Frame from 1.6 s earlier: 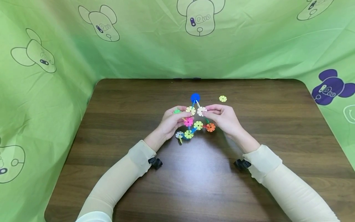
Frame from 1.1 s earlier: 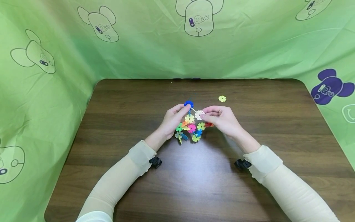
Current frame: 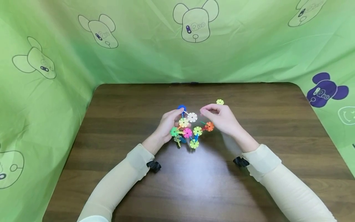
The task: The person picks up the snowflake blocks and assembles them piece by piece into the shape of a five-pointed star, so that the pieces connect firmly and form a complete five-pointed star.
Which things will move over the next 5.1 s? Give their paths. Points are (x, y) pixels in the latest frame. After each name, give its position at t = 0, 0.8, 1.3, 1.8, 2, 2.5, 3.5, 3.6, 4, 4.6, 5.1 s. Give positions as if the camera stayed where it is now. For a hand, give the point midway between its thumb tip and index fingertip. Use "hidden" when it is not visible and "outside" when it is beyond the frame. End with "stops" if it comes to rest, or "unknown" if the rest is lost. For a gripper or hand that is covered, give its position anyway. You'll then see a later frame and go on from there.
large multicolored snowflake block assembly: (190, 127) (174, 112) (176, 114) (178, 116) (181, 118) (185, 123) (188, 126) (188, 126) (186, 124) stops
small white, blue and yellow snowflake block assembly: (179, 141) (179, 141) (181, 142) (194, 123) (204, 113) (207, 106) (201, 112) (200, 112) (191, 112) (191, 112) (189, 110)
left hand: (195, 111) (175, 95) (179, 98) (184, 103) (187, 105) (193, 111) (195, 114) (195, 114) (193, 112) (190, 113) (190, 114)
right hand: (210, 111) (195, 134) (191, 137) (208, 123) (217, 114) (220, 108) (213, 115) (213, 115) (221, 104) (215, 106) (202, 109)

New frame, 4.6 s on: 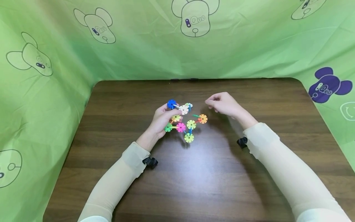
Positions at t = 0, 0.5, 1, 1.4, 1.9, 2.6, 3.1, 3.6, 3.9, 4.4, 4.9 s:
small white, blue and yellow snowflake block assembly: (189, 107) (189, 107) (189, 106) (194, 101) (196, 101) (198, 108) (199, 108) (200, 109) (199, 109) stops
right hand: (216, 102) (202, 106) (202, 105) (207, 100) (208, 101) (210, 111) (210, 113) (212, 113) (226, 99) stops

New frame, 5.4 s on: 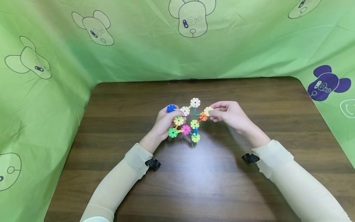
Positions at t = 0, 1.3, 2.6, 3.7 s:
large multicolored snowflake block assembly: (187, 122) (195, 127) (194, 129) (196, 130)
small white, blue and yellow snowflake block assembly: (194, 105) (190, 107) (187, 110) (187, 110)
single yellow snowflake block: (209, 111) (199, 116) (196, 117) (196, 117)
left hand: (191, 112) (199, 111) (200, 112) (199, 115)
right hand: (219, 111) (210, 115) (218, 103) (214, 117)

